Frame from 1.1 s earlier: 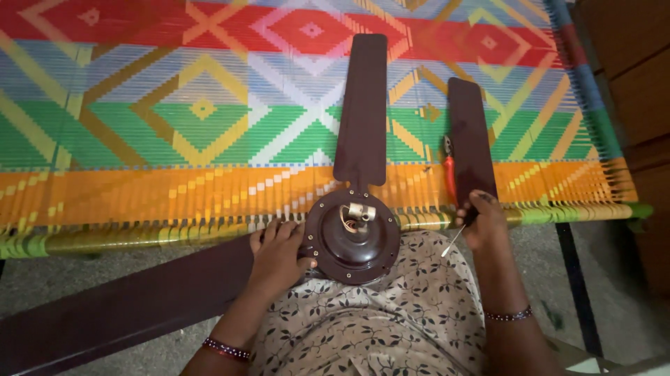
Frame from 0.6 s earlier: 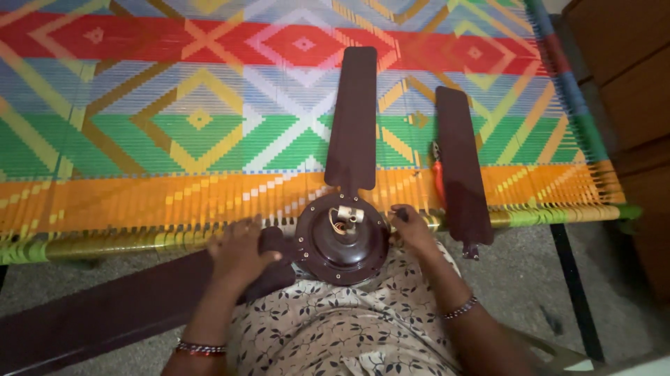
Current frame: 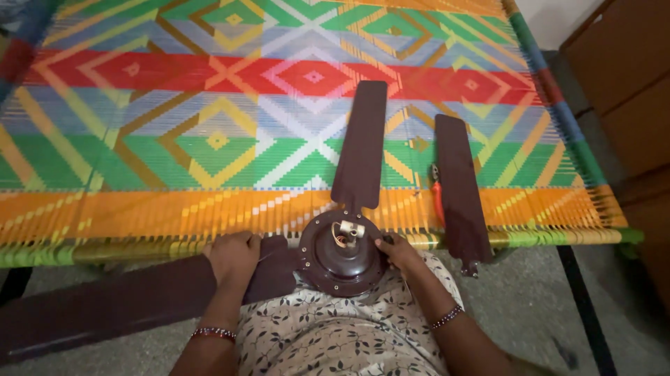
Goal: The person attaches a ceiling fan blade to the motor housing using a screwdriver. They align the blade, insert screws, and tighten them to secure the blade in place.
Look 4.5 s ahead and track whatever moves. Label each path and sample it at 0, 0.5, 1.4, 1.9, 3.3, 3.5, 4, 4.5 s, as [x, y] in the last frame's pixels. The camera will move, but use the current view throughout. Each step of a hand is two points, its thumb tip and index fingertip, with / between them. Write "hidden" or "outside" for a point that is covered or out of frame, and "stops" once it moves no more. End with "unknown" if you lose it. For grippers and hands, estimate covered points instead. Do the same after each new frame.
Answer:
brown ceiling fan motor with two blades: [343, 253] [348, 238] [341, 232] [346, 233] [330, 288] stops
single brown fan blade: [460, 190] [460, 190] [453, 181] [458, 183] [452, 148] [486, 164] [314, 180] [351, 170]
black-handled screwdriver: [389, 243] [399, 265] hidden hidden [423, 289] [397, 329] [416, 307] [440, 279]
left hand: [255, 236]/[250, 243] [266, 210]/[260, 217] [324, 243]/[324, 232] [322, 237]/[323, 228] [309, 241]/[312, 227] [339, 260]/[340, 232] [327, 240]/[332, 207] [325, 217]/[328, 189]
right hand: [376, 241]/[380, 236] [383, 242]/[385, 236] [472, 227]/[479, 224] [478, 237]/[480, 242] [431, 238]/[423, 242] [395, 263]/[381, 261] [362, 304]/[332, 295] [427, 262]/[415, 235]

